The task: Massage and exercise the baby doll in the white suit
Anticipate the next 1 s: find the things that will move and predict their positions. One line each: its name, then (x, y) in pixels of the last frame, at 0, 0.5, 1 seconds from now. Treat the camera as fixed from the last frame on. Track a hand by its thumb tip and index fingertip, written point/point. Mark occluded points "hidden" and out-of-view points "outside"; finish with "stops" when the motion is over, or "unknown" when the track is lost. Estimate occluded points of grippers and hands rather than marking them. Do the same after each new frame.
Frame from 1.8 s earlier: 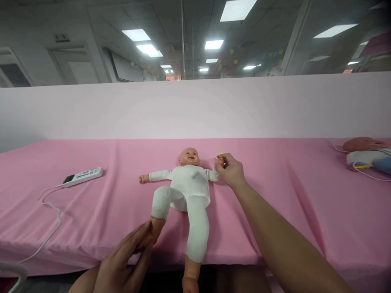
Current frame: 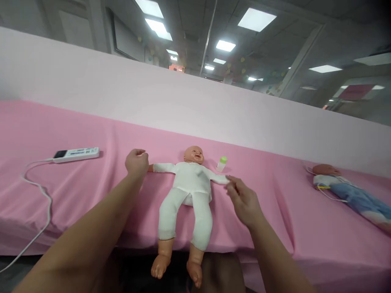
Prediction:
left hand: (146, 158)/(146, 154) (160, 171)/(153, 168) (165, 159)/(161, 152)
right hand: (230, 188)/(227, 178) outside/(212, 243) unknown

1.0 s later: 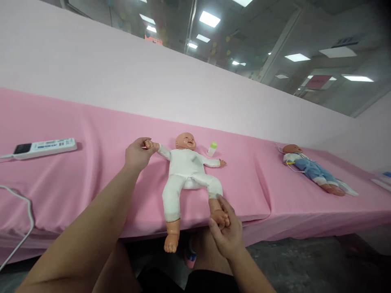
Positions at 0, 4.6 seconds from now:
left hand: (158, 147)/(153, 140) (177, 156)/(179, 148)

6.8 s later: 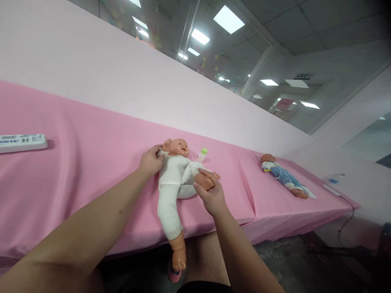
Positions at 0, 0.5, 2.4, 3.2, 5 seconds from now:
baby doll in white suit: (177, 175) (178, 175) (176, 177) (180, 174) (185, 169)
left hand: (163, 155)/(164, 147) (147, 147)/(146, 149) (175, 160)/(177, 155) unknown
right hand: (196, 185)/(199, 171) (193, 253)/(195, 228) (191, 183)/(196, 170) (197, 263)/(202, 235) unknown

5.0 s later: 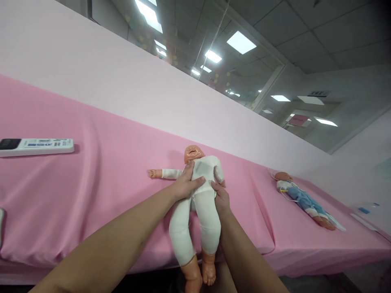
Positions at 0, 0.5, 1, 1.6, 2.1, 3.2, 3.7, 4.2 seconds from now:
baby doll in white suit: (201, 183) (182, 171) (185, 169) (184, 170) (188, 177) (195, 178) stops

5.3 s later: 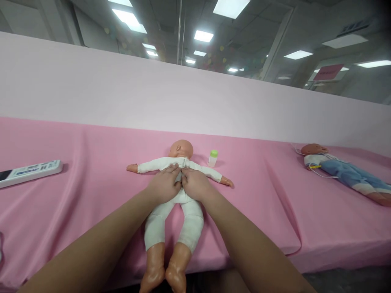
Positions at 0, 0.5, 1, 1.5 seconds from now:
right hand: (183, 176)/(180, 171) (183, 179)/(183, 165) (183, 175)/(187, 160) (179, 176)/(189, 159)

